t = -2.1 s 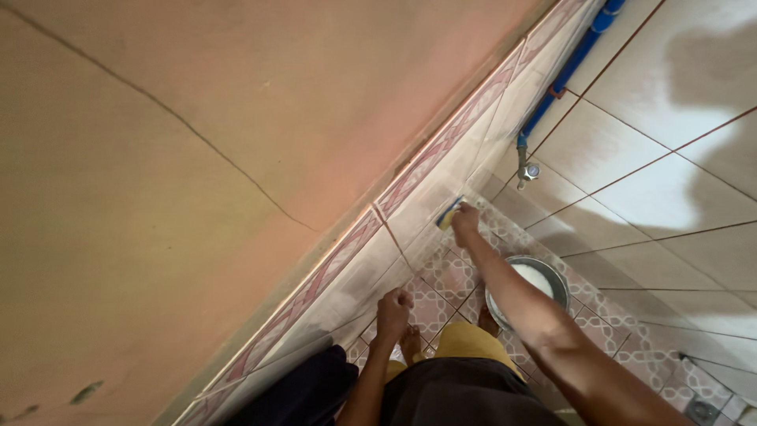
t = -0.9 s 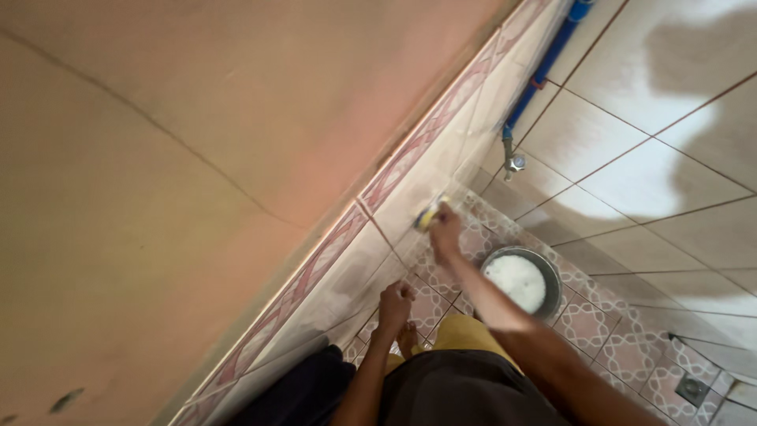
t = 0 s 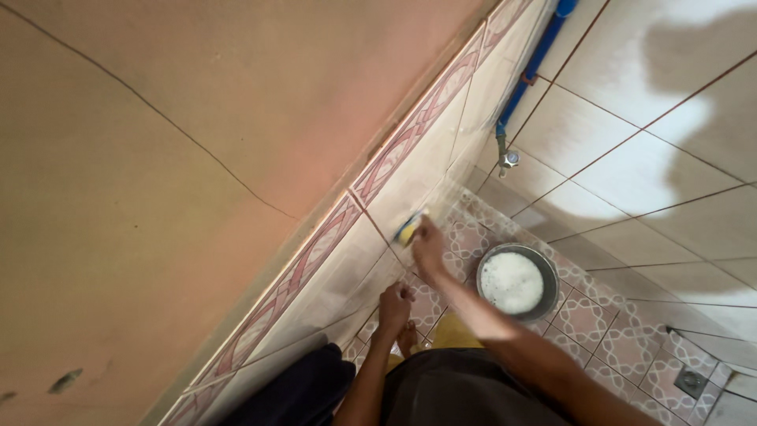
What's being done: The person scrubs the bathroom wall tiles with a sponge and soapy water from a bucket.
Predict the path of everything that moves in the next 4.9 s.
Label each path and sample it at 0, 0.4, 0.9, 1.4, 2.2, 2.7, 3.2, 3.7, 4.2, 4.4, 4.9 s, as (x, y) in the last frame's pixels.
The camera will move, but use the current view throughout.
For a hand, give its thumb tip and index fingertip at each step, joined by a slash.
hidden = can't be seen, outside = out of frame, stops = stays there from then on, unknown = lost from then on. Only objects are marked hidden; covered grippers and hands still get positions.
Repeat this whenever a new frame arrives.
yellow and blue sponge: (410, 230) (434, 209) (400, 240) (415, 227) (404, 245) (389, 247) (409, 242) (387, 254) (411, 241) (403, 245) (415, 233)
left hand: (405, 294)/(409, 292) (406, 294)/(408, 291) (408, 295)/(410, 290) (405, 295)/(409, 291) (403, 299)/(409, 296) (405, 303)/(409, 302) (406, 306)/(410, 306) (413, 301)/(407, 300) (405, 309)/(406, 308) (405, 309)/(407, 308) (412, 303)/(414, 302)
right hand: (420, 242)/(417, 221) (441, 208)/(440, 198) (409, 244)/(403, 236) (425, 223)/(420, 224) (413, 243)/(409, 240) (397, 254)/(390, 247) (415, 241)/(412, 239) (393, 268)/(396, 238) (415, 243)/(409, 239) (410, 248)/(403, 242) (420, 240)/(414, 230)

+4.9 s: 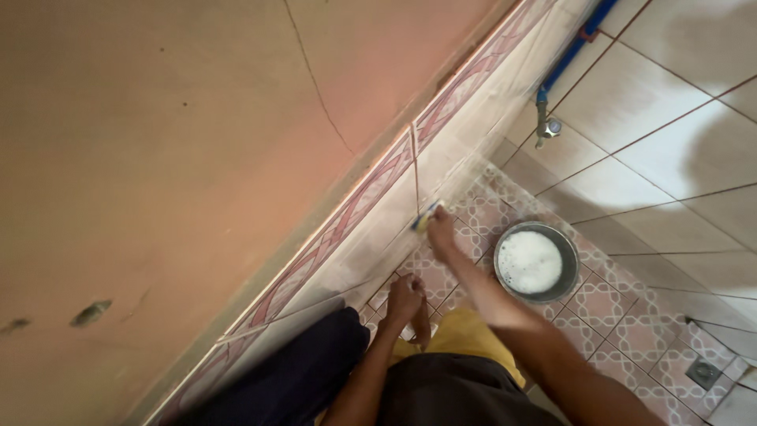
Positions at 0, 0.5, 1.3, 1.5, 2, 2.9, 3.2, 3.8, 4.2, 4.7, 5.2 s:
yellow and blue sponge: (426, 217) (408, 235) (415, 237) (415, 236) (445, 197) (454, 170) (455, 168) (411, 220) (441, 202) (427, 216) (413, 233)
left hand: (419, 287)/(420, 285) (423, 290)/(423, 289) (416, 305)/(418, 305) (414, 308)/(418, 310) (417, 310)/(417, 313) (425, 307)/(422, 302) (427, 302)/(427, 300) (426, 305)/(426, 305) (425, 308)/(425, 308) (427, 308)/(428, 306) (447, 305)/(445, 303)
right hand: (431, 224)/(425, 213) (417, 244)/(411, 229) (420, 230)/(415, 223) (421, 226)/(415, 222) (449, 184)/(447, 178) (466, 163)/(463, 154) (467, 165)/(474, 152) (417, 228)/(417, 219) (451, 197)/(450, 192) (424, 214)/(422, 205) (424, 234)/(420, 226)

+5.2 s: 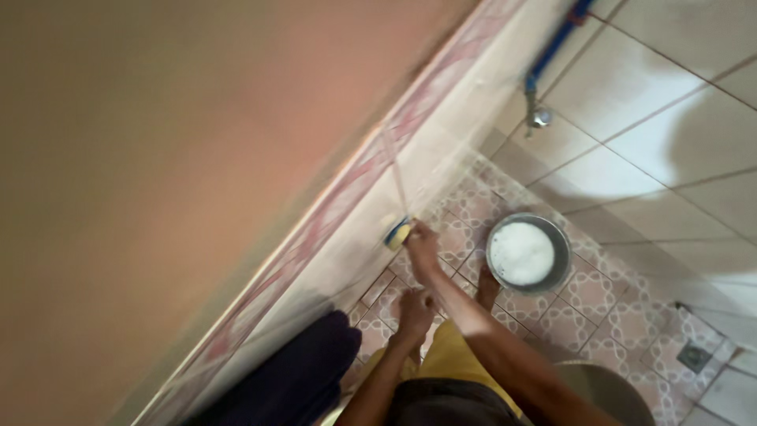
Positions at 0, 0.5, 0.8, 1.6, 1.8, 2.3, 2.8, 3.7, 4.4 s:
yellow and blue sponge: (399, 232) (395, 235) (406, 236) (398, 242) (388, 248) (398, 237) (426, 175) (316, 269) (436, 145)
left hand: (436, 305)/(434, 303) (438, 305)/(433, 301) (437, 302)/(432, 297) (436, 298)/(432, 292) (434, 296)/(430, 292) (435, 293)/(433, 290) (435, 292)/(434, 291) (435, 275)/(434, 273) (426, 284)/(427, 283)
right hand: (410, 232)/(406, 224) (403, 240)/(408, 221) (416, 241)/(412, 228) (409, 241)/(406, 227) (400, 250)/(400, 234) (407, 240)/(412, 223) (425, 181)/(439, 152) (311, 301)/(306, 296) (431, 165)/(441, 141)

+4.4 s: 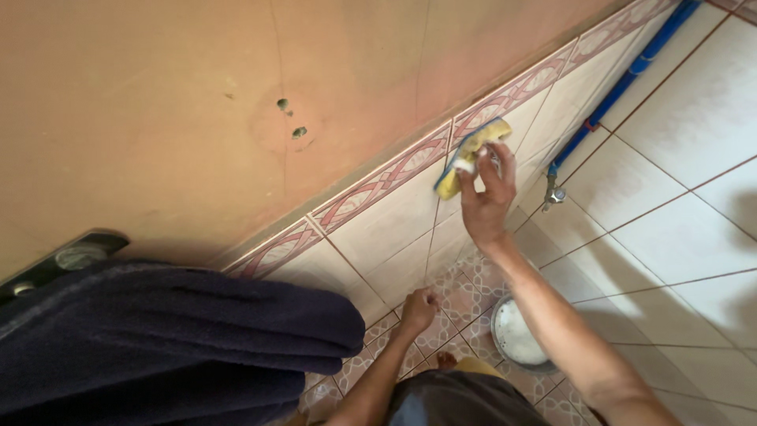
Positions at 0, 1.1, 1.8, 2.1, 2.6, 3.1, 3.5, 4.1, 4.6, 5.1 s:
yellow and blue sponge: (468, 153) (476, 132) (387, 185) (331, 223) (476, 119) (554, 54) (423, 149) (387, 208) (453, 170) (344, 250)
right hand: (462, 168)/(473, 150) (472, 146)/(487, 121) (378, 205)/(382, 187) (322, 245)/(328, 221) (477, 125)/(483, 105) (563, 61)/(558, 39) (424, 160)/(427, 145) (394, 218)/(392, 212) (457, 179)/(471, 157) (345, 262)/(350, 258)

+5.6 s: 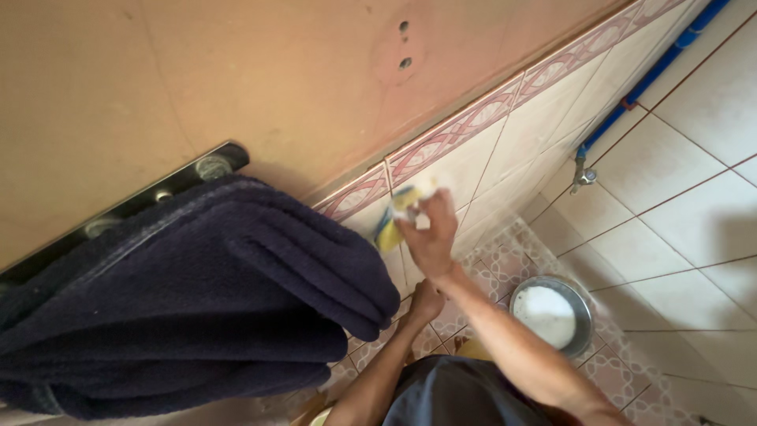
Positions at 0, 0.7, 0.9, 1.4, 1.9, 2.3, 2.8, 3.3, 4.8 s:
yellow and blue sponge: (399, 213) (404, 234) (404, 243) (408, 258) (406, 225) (402, 202) (477, 162) (484, 165) (464, 220)
left hand: (447, 286)/(445, 285) (447, 291)/(442, 290) (444, 301)/(439, 296) (438, 307)/(434, 307) (436, 307)/(436, 308) (438, 307)/(437, 309) (438, 308)/(437, 312) (460, 304)/(459, 307) (463, 304)/(466, 305)
right hand: (399, 215)/(412, 206) (400, 242)/(415, 235) (401, 253)/(414, 245) (407, 260)/(417, 256) (402, 229)/(418, 225) (402, 203)/(419, 202) (496, 151)/(502, 156) (505, 152)/(503, 153) (477, 215)/(480, 211)

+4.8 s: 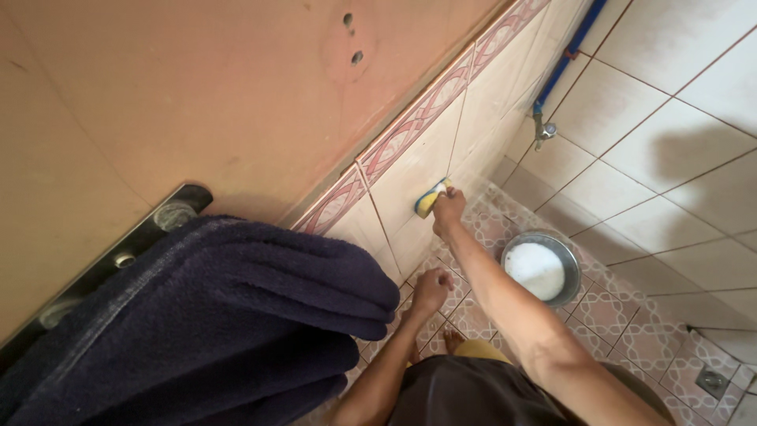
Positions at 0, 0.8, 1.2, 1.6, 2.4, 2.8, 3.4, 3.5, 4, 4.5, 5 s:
yellow and blue sponge: (431, 198) (421, 174) (426, 207) (409, 171) (409, 214) (406, 189) (418, 200) (414, 185) (416, 231) (455, 194) (397, 230)
left hand: (445, 283)/(449, 283) (452, 282)/(451, 282) (450, 288)/(450, 287) (462, 286)/(454, 284) (459, 295)/(449, 285) (465, 302)/(459, 293) (467, 308)/(463, 304) (469, 311)/(466, 307) (474, 321)/(472, 320) (469, 320)/(469, 324) (481, 316)/(480, 316)
right hand: (441, 190)/(444, 185) (434, 172)/(439, 158) (434, 204)/(439, 197) (418, 178)/(431, 155) (416, 221)/(426, 202) (408, 192)/(420, 172) (421, 212)/(433, 186) (415, 199)/(430, 170) (422, 241)/(430, 220) (464, 203)/(473, 182) (405, 239)/(415, 218)

